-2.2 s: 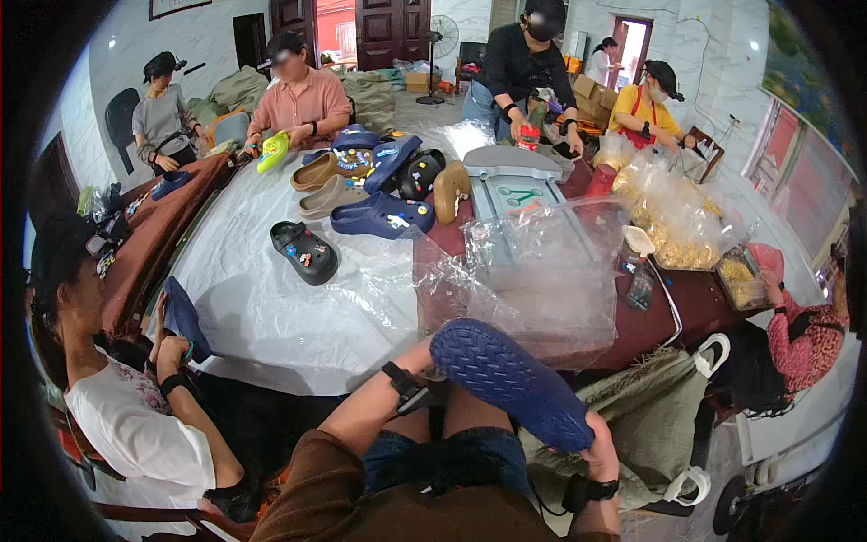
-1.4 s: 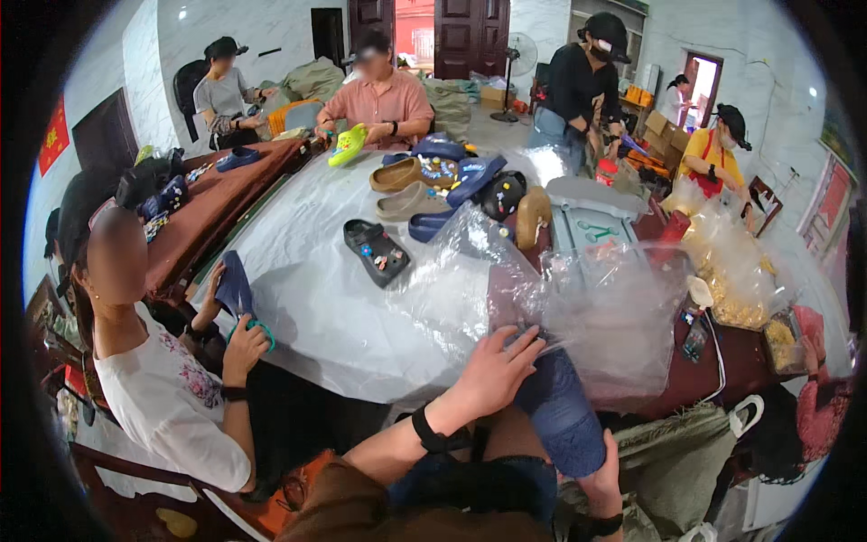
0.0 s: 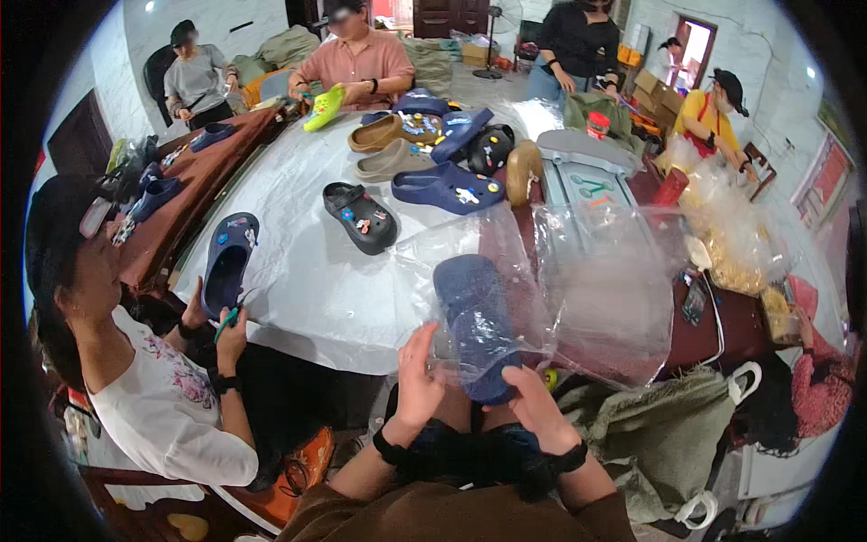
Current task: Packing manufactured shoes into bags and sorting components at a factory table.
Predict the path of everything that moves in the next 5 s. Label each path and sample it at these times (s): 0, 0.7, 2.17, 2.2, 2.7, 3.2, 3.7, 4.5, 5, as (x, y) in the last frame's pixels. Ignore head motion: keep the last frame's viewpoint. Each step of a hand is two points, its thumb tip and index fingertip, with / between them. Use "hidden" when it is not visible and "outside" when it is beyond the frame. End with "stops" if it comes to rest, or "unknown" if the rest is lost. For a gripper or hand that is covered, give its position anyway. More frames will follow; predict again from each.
navy blue clog: (477, 327) (495, 292) (506, 260) (506, 260) (506, 260) (506, 260) (506, 260) (490, 269) (494, 258)
navy blue clog with charms: (230, 264) (230, 264) (388, 292) (393, 287) (502, 349) (559, 436) (509, 389) (454, 276) (464, 260)
clear plastic bag: (471, 291) (473, 293) (478, 257) (478, 257) (478, 257) (484, 255) (491, 258) (475, 273) (472, 262)
left hand: (441, 368)/(431, 322) (426, 346)/(405, 305) (375, 336)/(367, 323) (376, 338)/(366, 326) (501, 419)/(496, 407) (471, 346)/(464, 289) (462, 309)/(466, 284) (428, 338)/(445, 311) (431, 345)/(445, 320)
right hand: (506, 368)/(487, 364) (485, 349)/(511, 342) (509, 342)/(526, 313) (509, 348)/(524, 319) (521, 425)/(533, 377) (581, 426)/(581, 384) (559, 386)/(556, 347) (495, 346)/(510, 321) (475, 321)/(515, 290)

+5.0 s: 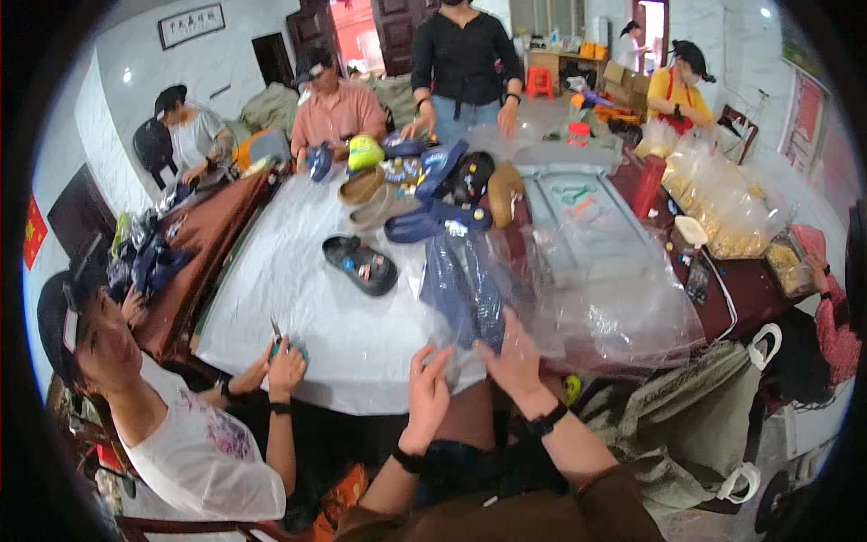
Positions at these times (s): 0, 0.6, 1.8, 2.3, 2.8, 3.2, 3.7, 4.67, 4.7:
navy blue clog: (481, 285) (481, 280) (689, 431) (663, 457) (634, 480) hidden hidden hidden hidden
navy blue clog with charms: (451, 291) (450, 290) (674, 435) (647, 460) (618, 483) hidden hidden hidden hidden
clear plastic bag: (467, 291) (468, 290) (680, 434) (653, 459) (623, 483) hidden hidden hidden hidden
clear plastic bag: hidden hidden (618, 305) (618, 305) (618, 305) (618, 305) (600, 284) (613, 312) (613, 312)
left hand: (441, 374)/(450, 349) (482, 401)/(476, 364) (454, 397)/(455, 370) (450, 396)/(454, 370) (455, 388)/(458, 365) (459, 391)/(462, 369) (460, 390)/(461, 367) (466, 396)/(465, 370) (465, 396)/(464, 370)
right hand: (479, 346)/(511, 310) (445, 343)/(482, 284) (691, 438)/(691, 440) (583, 473)/(585, 477) (645, 458)/(636, 466) (636, 441)/(644, 438) (543, 304)/(530, 294) (578, 359)/(586, 362) (574, 368)/(583, 371)

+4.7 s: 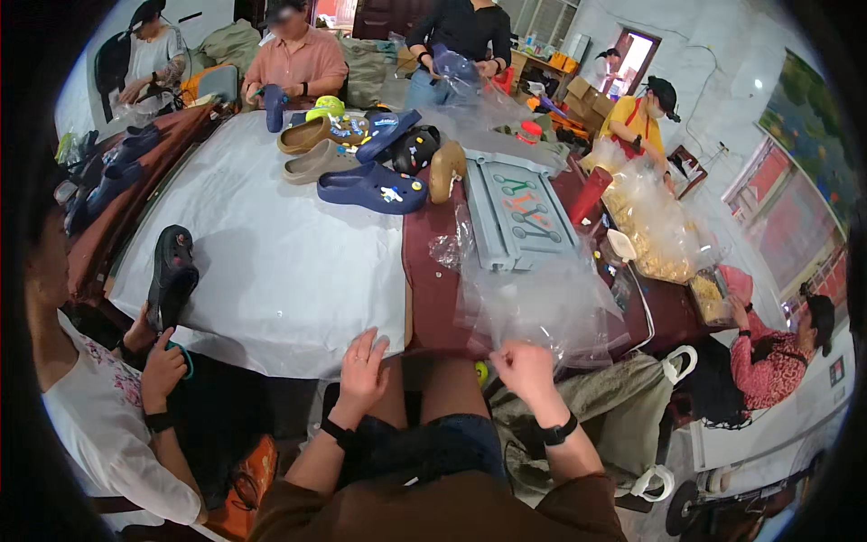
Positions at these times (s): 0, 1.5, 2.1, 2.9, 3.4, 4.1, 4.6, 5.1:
clear plastic bag: (539, 306) (355, 286) (355, 304) (359, 293) (350, 276) (362, 280) (383, 303) (393, 291)
black clog with charms: (172, 278) (172, 278) (172, 278) (405, 265) (449, 334) (448, 337) (408, 292) (416, 276)
left hand: (383, 369)/(385, 342) (384, 371)/(374, 326) (386, 373)/(380, 332) (384, 368)/(387, 332) (371, 330)/(376, 306) (387, 341)/(422, 307) (391, 381)/(438, 366) (360, 363)/(349, 333)
right hand: (498, 354)/(506, 358) (409, 346)/(414, 319) (366, 333)/(363, 310) (405, 315)/(427, 290) (519, 370)/(501, 344) (496, 374)/(479, 350) (429, 334)/(419, 327) (419, 313)/(424, 310)

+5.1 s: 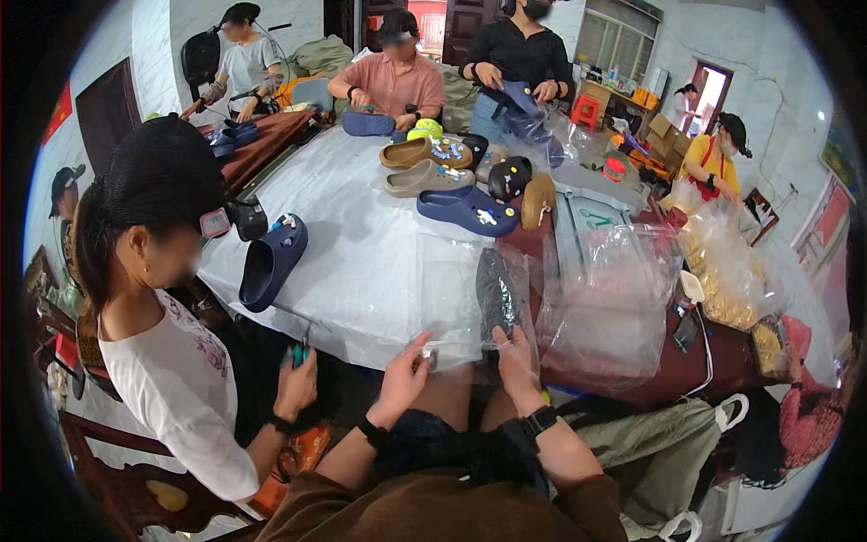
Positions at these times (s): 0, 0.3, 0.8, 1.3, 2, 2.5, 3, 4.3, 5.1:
clear plastic bag: (474, 306) (471, 290) (459, 292) (477, 297) (459, 304) (463, 295) (458, 299) (463, 281) (467, 291)
black clog with charms: (497, 295) (503, 283) (486, 275) (490, 282) stops
tan clog with charms: (538, 199) (538, 199) (538, 199) (538, 199) (532, 197) (551, 193) (494, 236) (534, 387) (439, 284)
left hand: (434, 366)/(429, 338) (418, 345)/(427, 327) (424, 355)/(425, 330) (432, 366)/(421, 336) (426, 381)/(418, 350) (431, 375)/(423, 343) (429, 327)/(379, 265) (442, 329)/(444, 314) (477, 338)/(484, 317)
right hand: (497, 328)/(501, 327) (508, 305)/(508, 302) (491, 321)/(508, 306) (508, 375)/(510, 349) (514, 222)/(542, 202) (561, 213)/(570, 205) (594, 249)/(561, 246) (600, 427)/(594, 401) (460, 345)/(476, 317)

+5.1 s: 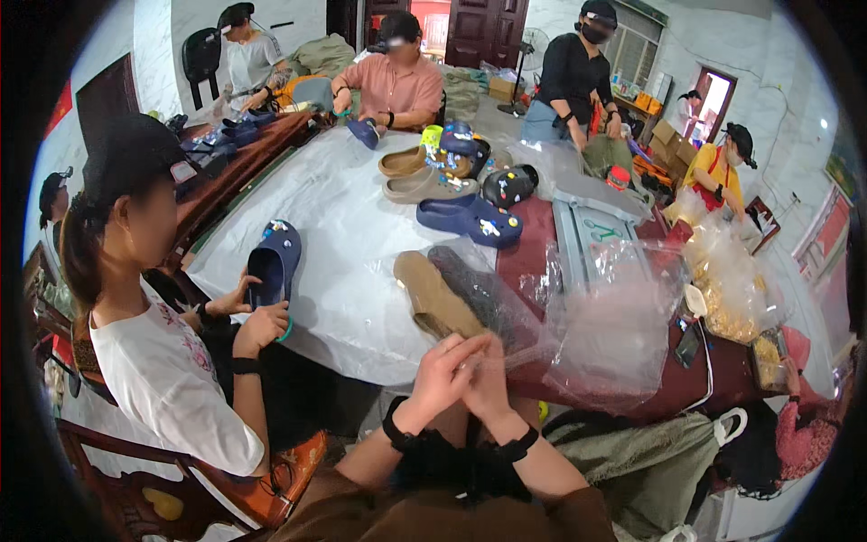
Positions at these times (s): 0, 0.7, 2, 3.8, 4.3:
clear plastic bag: (467, 309) (431, 309) (450, 307) (584, 503) (598, 474)
black clog with charms: (474, 291) (474, 291) (474, 280) (585, 505) hidden
tan clog with charms: (438, 301) (414, 292) (444, 296) hidden (592, 474)
left hand: (476, 358)/(484, 337) (432, 384)/(423, 355) (448, 395)/(449, 363) (406, 342)/(409, 326) (415, 346)/(421, 330)
right hand: (459, 362)/(476, 334) (461, 384)/(470, 361) (473, 340)/(499, 300) (546, 503)/(549, 506) (610, 484)/(632, 485)

